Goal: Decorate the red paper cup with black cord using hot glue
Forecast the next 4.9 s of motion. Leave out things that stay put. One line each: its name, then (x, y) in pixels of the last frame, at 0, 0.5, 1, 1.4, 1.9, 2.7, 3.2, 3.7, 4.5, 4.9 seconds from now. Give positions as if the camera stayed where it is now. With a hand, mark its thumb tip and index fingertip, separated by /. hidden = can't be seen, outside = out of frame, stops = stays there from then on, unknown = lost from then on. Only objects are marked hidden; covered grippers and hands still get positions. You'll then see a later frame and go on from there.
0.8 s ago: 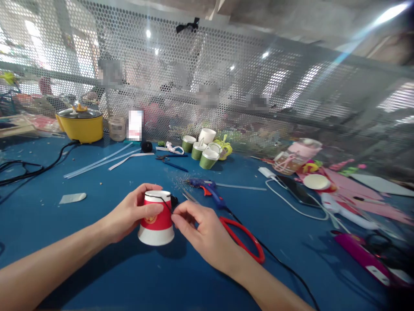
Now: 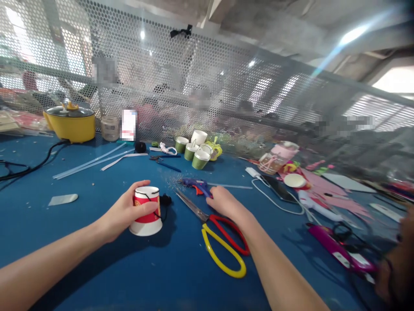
black cord: (162, 201) (162, 199) (161, 199) (160, 200) (152, 193) (153, 193) (154, 193) (152, 192) (154, 194) (157, 197)
blue hot glue gun: (201, 186) (195, 176) (192, 178) (190, 192) (194, 201) (191, 202) stops
left hand: (159, 199)/(150, 182) (160, 199)/(149, 180) (160, 199)/(148, 180) (156, 194)/(145, 178) stops
right hand: (205, 196)/(206, 198) (199, 188)/(199, 189) (190, 190)/(186, 187) (181, 203)/(178, 201) (180, 208)/(182, 218) (179, 211)/(178, 218) stops

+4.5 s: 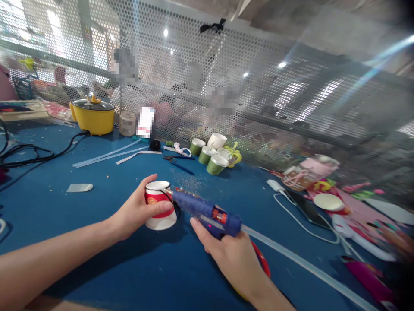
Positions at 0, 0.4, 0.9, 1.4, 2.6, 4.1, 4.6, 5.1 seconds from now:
red and white paper cup: (160, 206) (160, 206) (164, 209) (164, 209) (164, 209) (160, 204) (160, 208) (162, 215)
black cord: (168, 196) (171, 200) (173, 200) (174, 201) (176, 201) (175, 203) (175, 204) (173, 206)
blue hot glue gun: (210, 214) (210, 216) (217, 215) (220, 216) (224, 215) (230, 184) (209, 188) (216, 194)
left hand: (172, 200)/(158, 176) (172, 200)/(158, 176) (171, 199)/(165, 179) (170, 201)/(168, 184) (169, 200)/(169, 183) (168, 195)/(163, 179) (170, 200)/(164, 181) (175, 208)/(169, 187)
right hand: (195, 220)/(195, 231) (194, 221)/(195, 227) (198, 219)/(197, 228) (199, 220)/(199, 230) (203, 216)/(202, 225) (220, 185)/(219, 196) (210, 187)/(215, 196) (175, 211)/(179, 219)

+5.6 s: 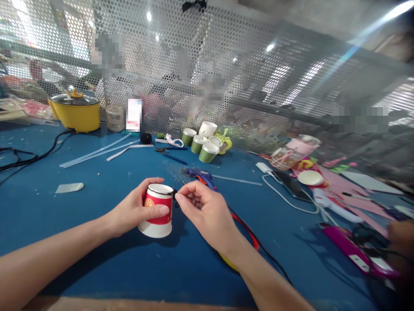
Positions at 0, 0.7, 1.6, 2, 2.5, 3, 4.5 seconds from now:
red and white paper cup: (157, 212) (158, 214) (155, 217) (154, 218) (154, 218) (155, 218) (154, 222)
black cord: (173, 194) (173, 195) (168, 201) (167, 201) (167, 201) (170, 197) (166, 200)
left hand: (170, 206)/(164, 182) (172, 209)/(165, 184) (166, 203)/(166, 190) (165, 203)/(165, 190) (167, 202)/(165, 189) (164, 199)/(166, 190) (163, 202)/(169, 193)
right hand: (178, 195)/(179, 199) (178, 197)/(181, 203) (173, 202)/(168, 202) (173, 202)/(167, 204) (173, 201)/(166, 203) (176, 199)/(174, 201) (173, 200)/(165, 203)

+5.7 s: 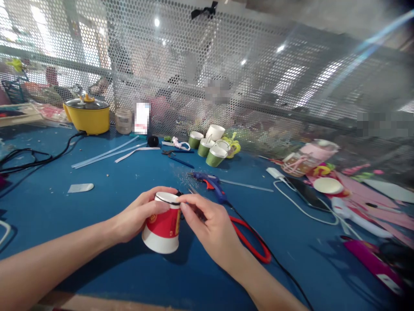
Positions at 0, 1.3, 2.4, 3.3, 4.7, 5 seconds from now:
red and white paper cup: (163, 223) (165, 221) (162, 215) (172, 192) (169, 203) (172, 194)
black cord: (176, 202) (179, 201) (179, 199) (189, 193) (184, 204) (185, 203)
blue hot glue gun: (212, 182) (212, 182) (212, 182) (212, 182) (222, 170) (228, 168)
left hand: (170, 204)/(176, 192) (168, 200)/(177, 189) (173, 200)/(171, 183) (178, 209)/(168, 176) (167, 219)/(175, 193) (174, 209)/(180, 183)
right hand: (183, 204)/(173, 202) (187, 202)/(178, 201) (185, 199)/(179, 200) (195, 193)/(191, 193) (224, 181)/(220, 180) (226, 171)/(225, 180)

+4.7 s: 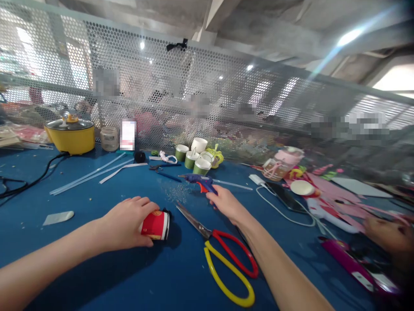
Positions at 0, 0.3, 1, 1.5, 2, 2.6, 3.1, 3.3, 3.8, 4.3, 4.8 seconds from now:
red and white paper cup: (153, 225) (155, 215) (148, 217) (148, 220) (147, 221) (147, 221) (148, 223) stops
black cord: (168, 224) (168, 223) (165, 223) (165, 216) stops
blue hot glue gun: (204, 183) (208, 183) (206, 218) (205, 223) (207, 223) (205, 224) (207, 225) (205, 225) (204, 228) stops
left hand: (150, 243)/(159, 212) (157, 232)/(163, 202) (151, 230)/(157, 202) (150, 235)/(157, 208) (151, 236)/(157, 211) (150, 237)/(157, 212) (151, 238)/(158, 214) (151, 239)/(158, 213) (152, 241)/(159, 216) stops
right hand: (206, 194)/(203, 194) (205, 186)/(206, 194) (195, 226)/(205, 237) (196, 227)/(195, 235) (197, 230)/(200, 238) (197, 229)/(199, 238) (198, 230)/(198, 237) (198, 230)/(197, 239) (202, 233)/(196, 238) stops

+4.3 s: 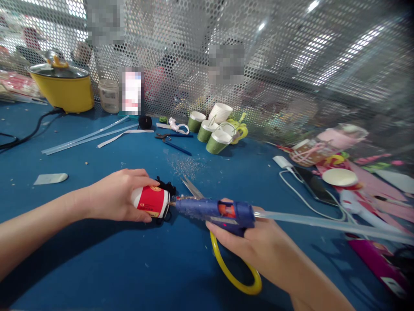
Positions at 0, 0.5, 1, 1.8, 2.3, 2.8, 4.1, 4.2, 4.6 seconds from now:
blue hot glue gun: (219, 213) (219, 214) (220, 205) (217, 211) (219, 213) (219, 212) (219, 202) (219, 203) (219, 199)
left hand: (152, 218)/(163, 191) (151, 219)/(161, 191) (151, 219)/(162, 192) (151, 218)/(161, 192) (151, 218)/(160, 192) (152, 219)/(161, 191) (164, 219)/(161, 189) stops
right hand: (216, 217)/(206, 224) (216, 218)/(207, 225) (207, 215)/(220, 233) (211, 221)/(220, 236) (215, 221)/(207, 224) (211, 221)/(213, 230) (209, 214)/(225, 231) (209, 214)/(226, 230) (209, 210)/(229, 231)

